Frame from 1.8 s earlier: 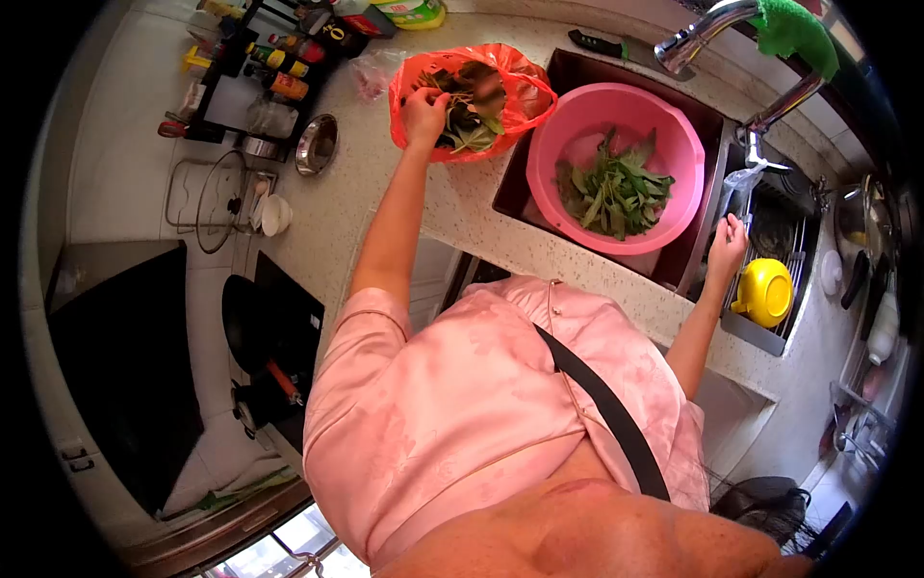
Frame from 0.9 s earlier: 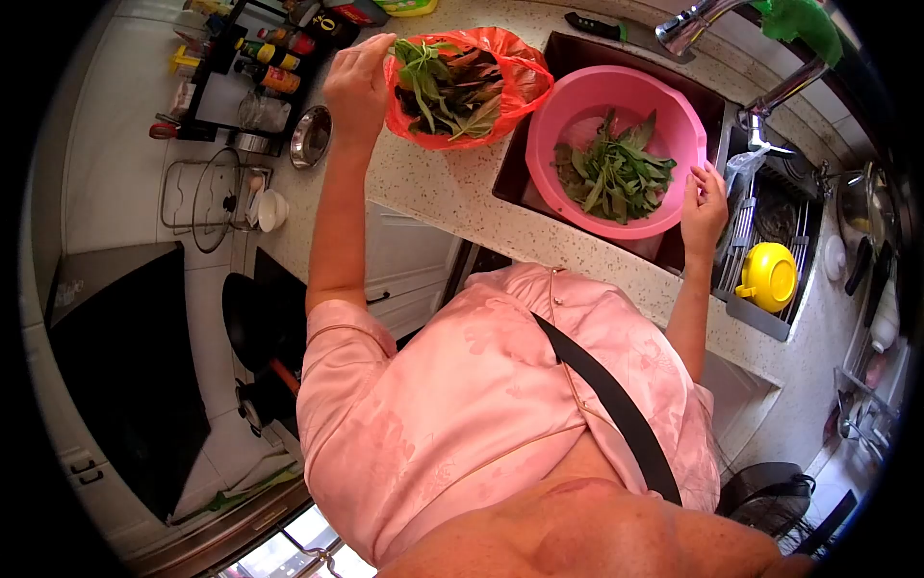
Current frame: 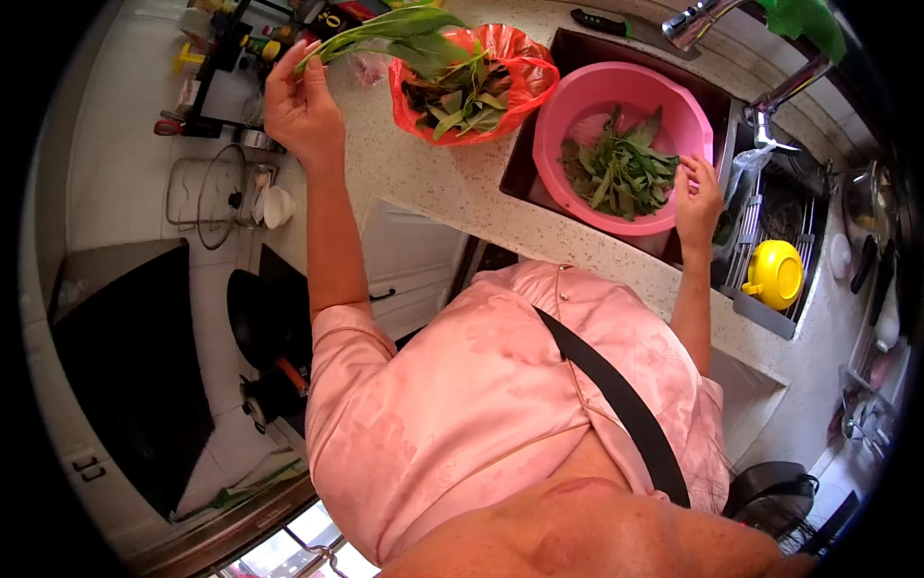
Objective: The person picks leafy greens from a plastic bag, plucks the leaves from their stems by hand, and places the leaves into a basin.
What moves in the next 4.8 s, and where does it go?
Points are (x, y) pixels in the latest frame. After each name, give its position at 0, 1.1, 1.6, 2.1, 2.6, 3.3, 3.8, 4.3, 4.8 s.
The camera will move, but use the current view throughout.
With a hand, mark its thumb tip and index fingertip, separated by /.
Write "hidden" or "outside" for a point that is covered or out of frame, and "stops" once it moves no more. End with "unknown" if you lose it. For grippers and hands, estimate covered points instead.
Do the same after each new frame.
leafy green stalk: (393, 35) (616, 176) (612, 179) (602, 178) (597, 171) (590, 165) (587, 170) (591, 170) (590, 159)
bunch of green leaves: hidden (675, 217) (645, 215) (642, 242) (637, 237) (662, 204) (641, 219) (628, 232) (626, 226)
left hand: (317, 60)/(308, 43) (609, 133)/(609, 124) (608, 142)/(608, 142) (590, 125)/(590, 124) (578, 122)/(580, 122) (562, 108)/(565, 110) (560, 114)/(563, 115) (576, 126)/(573, 127) (589, 134)/(582, 135)
right hand: (683, 168)/(685, 158) (637, 158)/(628, 164) (641, 154)/(634, 158) (614, 178)/(610, 179) (611, 181)/(602, 182) (655, 158)/(643, 159) (625, 165)/(618, 171) (609, 189)/(602, 194) (602, 172)/(601, 168)

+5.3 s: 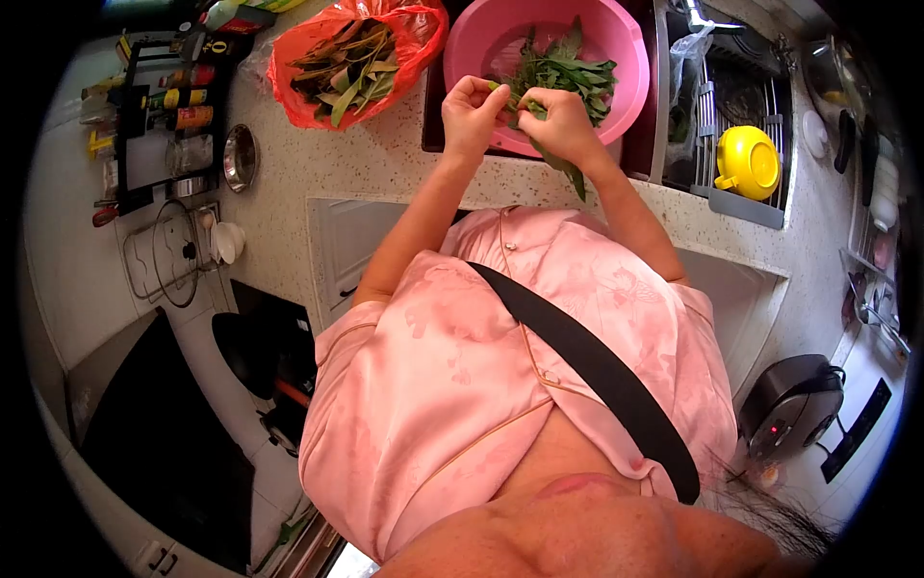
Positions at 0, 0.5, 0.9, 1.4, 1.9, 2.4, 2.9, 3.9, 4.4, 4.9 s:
leafy green stalk: (507, 98) (510, 72) (478, 104) (471, 120) hidden hidden hidden (505, 76) (498, 83) (524, 85)
bunch of green leaves: (560, 153) (650, 138) (720, 128) (720, 117) (700, 114) (684, 113) (683, 110) (681, 106) (699, 116) (626, 82)
left hand: (504, 86)/(496, 91) (489, 63)/(484, 58) (482, 94)/(482, 90) (476, 108)/(478, 106) (464, 114)/(466, 110) (509, 109)/(511, 105) (498, 99)/(498, 96) (509, 76)/(503, 76) (496, 68)/(498, 65) (505, 56)/(533, 68)
right hand: (522, 113)/(525, 109) (669, 82)/(661, 86) (756, 102)/(750, 97) (756, 97)/(753, 92) (681, 69)/(682, 64) (708, 114)/(705, 106) (681, 84)/(685, 86) (686, 102)/(692, 100) (750, 117)/(747, 106) (672, 72)/(666, 65)

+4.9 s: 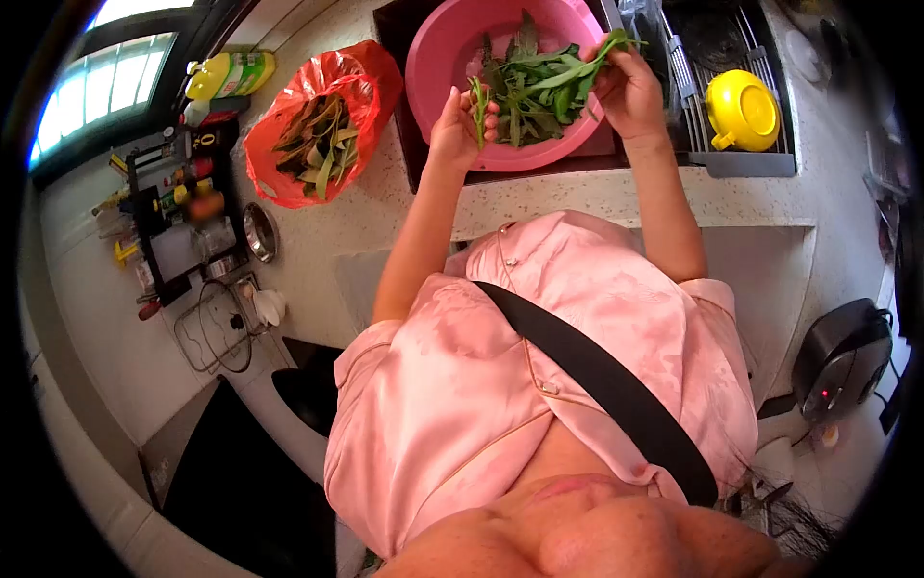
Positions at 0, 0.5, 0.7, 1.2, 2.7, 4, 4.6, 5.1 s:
leafy green stalk: (478, 110) (456, 134) (486, 125) (512, 119) (478, 106) (512, 134) (500, 132) (524, 113)
bunch of green leaves: (577, 72) (561, 94) (561, 94) (561, 94) hidden hidden hidden hidden
small green leaf sprig: hidden hidden hidden (671, 67) (603, 65) hidden hidden hidden
left hand: (450, 88)/(482, 89) (454, 110)/(463, 109) (485, 101)/(491, 102) (522, 99)/(528, 100) (482, 84)/(487, 92) (521, 116)/(523, 128) (510, 117)/(513, 129) (537, 102)/(538, 112)
right hand: (615, 48)/(604, 44) (653, 54)/(649, 49) (646, 64)/(643, 70) (667, 77)/(670, 79) (609, 74)/(615, 66) (654, 112)/(644, 100) (643, 73)/(644, 76) (658, 82)/(645, 78)

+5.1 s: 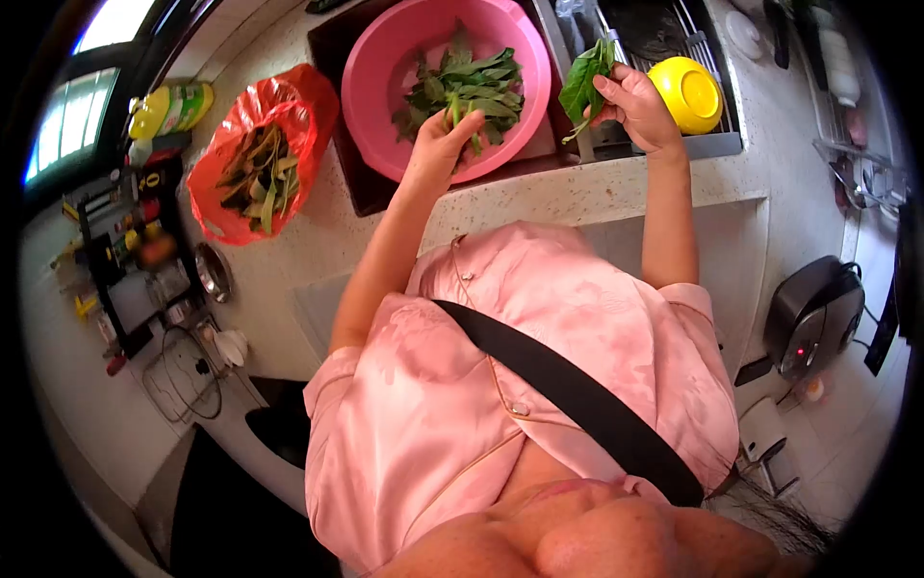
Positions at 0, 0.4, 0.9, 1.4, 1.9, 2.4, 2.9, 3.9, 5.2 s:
leafy green stalk: (462, 124) (445, 120) (415, 138) (423, 132) (424, 136) (429, 143) (446, 155) (498, 144) hidden
green leaf sprig: (585, 81) (490, 107) (488, 96) (485, 88) (492, 76) (474, 72) hidden hidden hidden
broad green leaf: (577, 92) (478, 120) (441, 116) (449, 113) (451, 118) (455, 127) (656, 42) hidden hidden
left hand: (474, 112)/(476, 122) (470, 117)/(466, 124) (430, 120)/(429, 128) (438, 115)/(436, 126) (440, 122)/(438, 129) (445, 133)/(442, 140) (463, 147)/(472, 149) (486, 120)/(512, 120) (483, 135)/(501, 133)
right hand: (597, 79)/(583, 76) (496, 97)/(481, 103) (482, 90)/(479, 94) (485, 73)/(483, 83) (501, 63)/(490, 74) (468, 117)/(480, 121) (647, 49)/(641, 45) (499, 156)/(511, 141) (586, 76)/(583, 83)

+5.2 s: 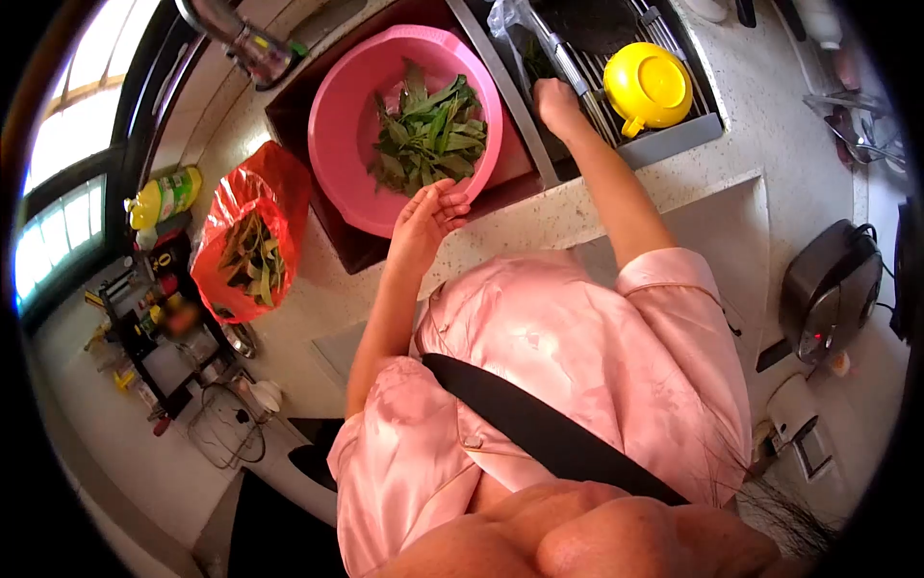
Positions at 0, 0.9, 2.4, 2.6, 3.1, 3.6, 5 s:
broad green leaf: hidden (450, 182) (434, 216) (428, 221) (435, 186) (536, 85) hidden
left hand: (431, 192)/(451, 182) (428, 173)/(455, 161) (365, 183)/(434, 153) (349, 187)/(428, 149) (355, 199)/(418, 166) (408, 200)/(443, 189) (197, 286)/(192, 275)
right hand: (539, 89)/(539, 97) (466, 204)/(460, 199) (490, 136)/(488, 120) (435, 244)/(423, 193) (455, 185)/(455, 184) (543, 81)/(536, 80) (521, 86)/(521, 77)

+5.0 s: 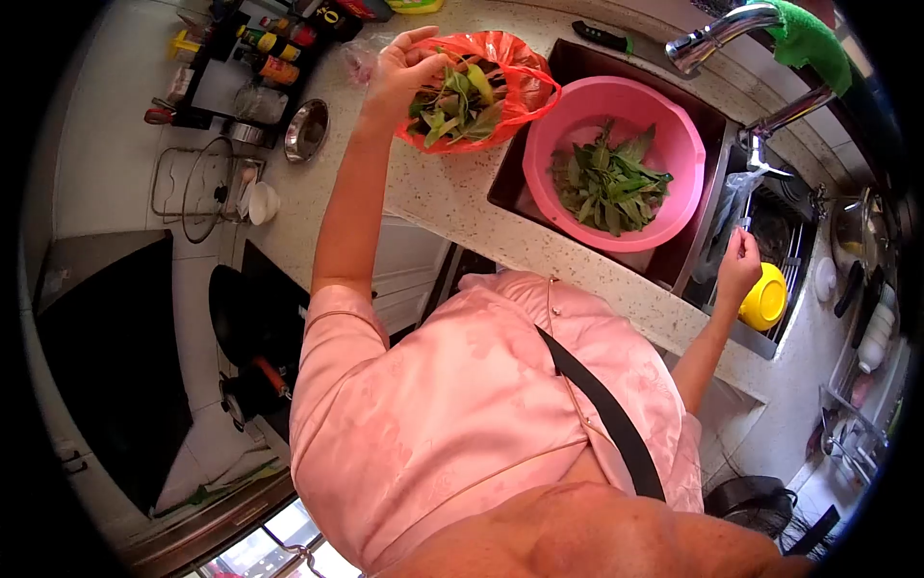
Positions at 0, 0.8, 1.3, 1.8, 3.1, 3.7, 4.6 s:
thin leafy green stalk: (468, 77) (646, 184) (640, 212) (624, 210) (739, 201) hidden hidden
left hand: (444, 54)/(445, 43) (617, 162)/(611, 168) (617, 186)/(609, 190) (606, 180)/(598, 185) (591, 206)/(593, 202) (486, 90)/(488, 82) (589, 123)/(592, 129)
right hand: (737, 230)/(739, 226) (677, 178)/(627, 175) (647, 196)/(628, 199) (631, 198)/(625, 199) (736, 201)/(742, 197) (727, 200)/(731, 189) (640, 187)/(628, 179)

